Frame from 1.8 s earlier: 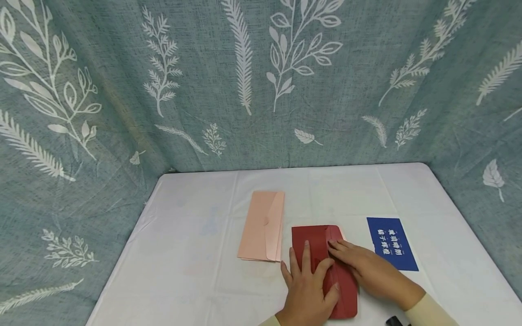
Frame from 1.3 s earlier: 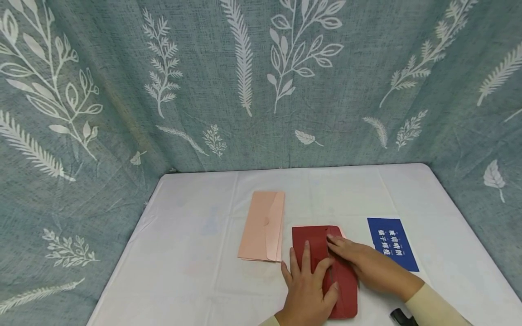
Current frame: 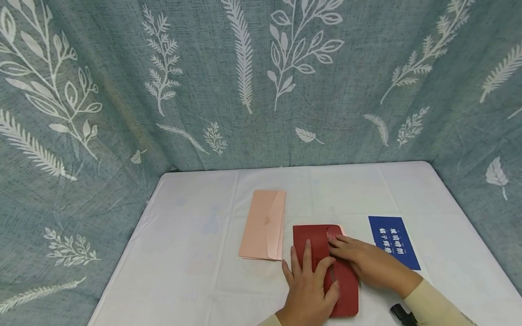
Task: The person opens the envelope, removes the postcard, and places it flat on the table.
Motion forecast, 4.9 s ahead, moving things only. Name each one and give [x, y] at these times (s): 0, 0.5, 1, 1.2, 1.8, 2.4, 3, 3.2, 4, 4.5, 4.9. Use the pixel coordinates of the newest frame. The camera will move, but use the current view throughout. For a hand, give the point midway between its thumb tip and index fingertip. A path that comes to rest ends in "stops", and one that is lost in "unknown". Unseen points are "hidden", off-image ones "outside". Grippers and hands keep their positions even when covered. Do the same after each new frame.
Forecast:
green postcard: hidden hidden [331, 259] [332, 258] [332, 258] [333, 259] [336, 261] [338, 260] [340, 259] stops
right hand: [323, 250] [322, 253] [322, 253] [322, 251] [323, 251] [323, 253] [328, 252] [330, 252] [334, 251] [335, 250] [336, 245]

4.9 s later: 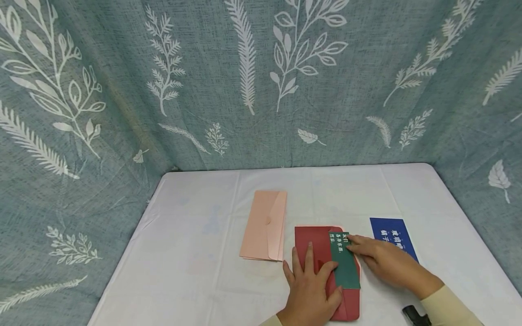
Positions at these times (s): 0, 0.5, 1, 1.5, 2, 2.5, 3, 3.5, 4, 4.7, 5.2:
right hand: [338, 247] [345, 230] [343, 230] [338, 231] [335, 232] [334, 232] [334, 233] [334, 233] [335, 232] [341, 233] [346, 232]

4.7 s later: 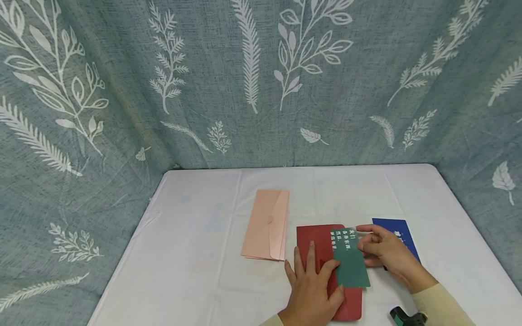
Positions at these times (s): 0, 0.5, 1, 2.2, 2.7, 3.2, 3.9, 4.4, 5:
green postcard: [349, 257] [353, 257] [357, 256] [366, 254] [376, 251] [385, 251] [395, 251] stops
right hand: [343, 234] [348, 233] [353, 231] [366, 231] [373, 230] [384, 232] [394, 230] [393, 229] [404, 230]

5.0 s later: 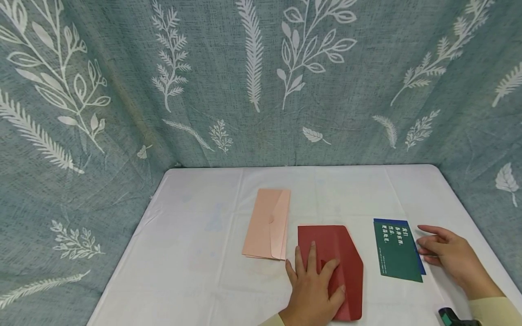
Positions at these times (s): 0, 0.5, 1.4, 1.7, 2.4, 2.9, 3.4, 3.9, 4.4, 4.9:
right hand: [405, 230] [398, 227] [354, 235] [344, 240] [330, 248] [330, 253] stops

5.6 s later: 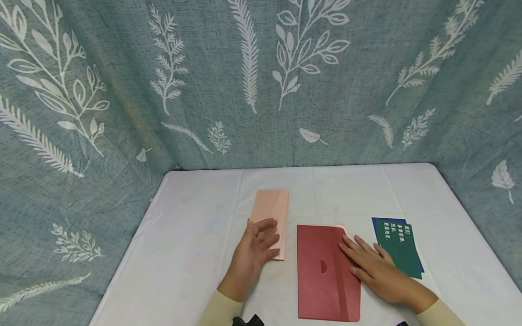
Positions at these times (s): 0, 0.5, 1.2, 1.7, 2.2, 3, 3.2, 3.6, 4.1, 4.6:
left hand: [253, 218] [227, 211] [216, 211] [217, 212] [222, 210] [224, 202] [227, 200] [230, 194] [236, 193] [242, 196]

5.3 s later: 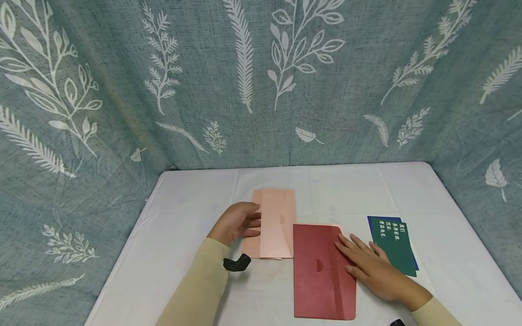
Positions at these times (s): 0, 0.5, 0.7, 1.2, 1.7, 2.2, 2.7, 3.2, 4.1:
pink envelope: [278, 223] [282, 224] [282, 224] [277, 223] [275, 221] [267, 216] [279, 221] [294, 228] [314, 260]
left hand: [250, 205] [255, 212] [255, 212] [251, 210] [248, 209] [241, 206] [251, 210] [266, 216] [284, 241]

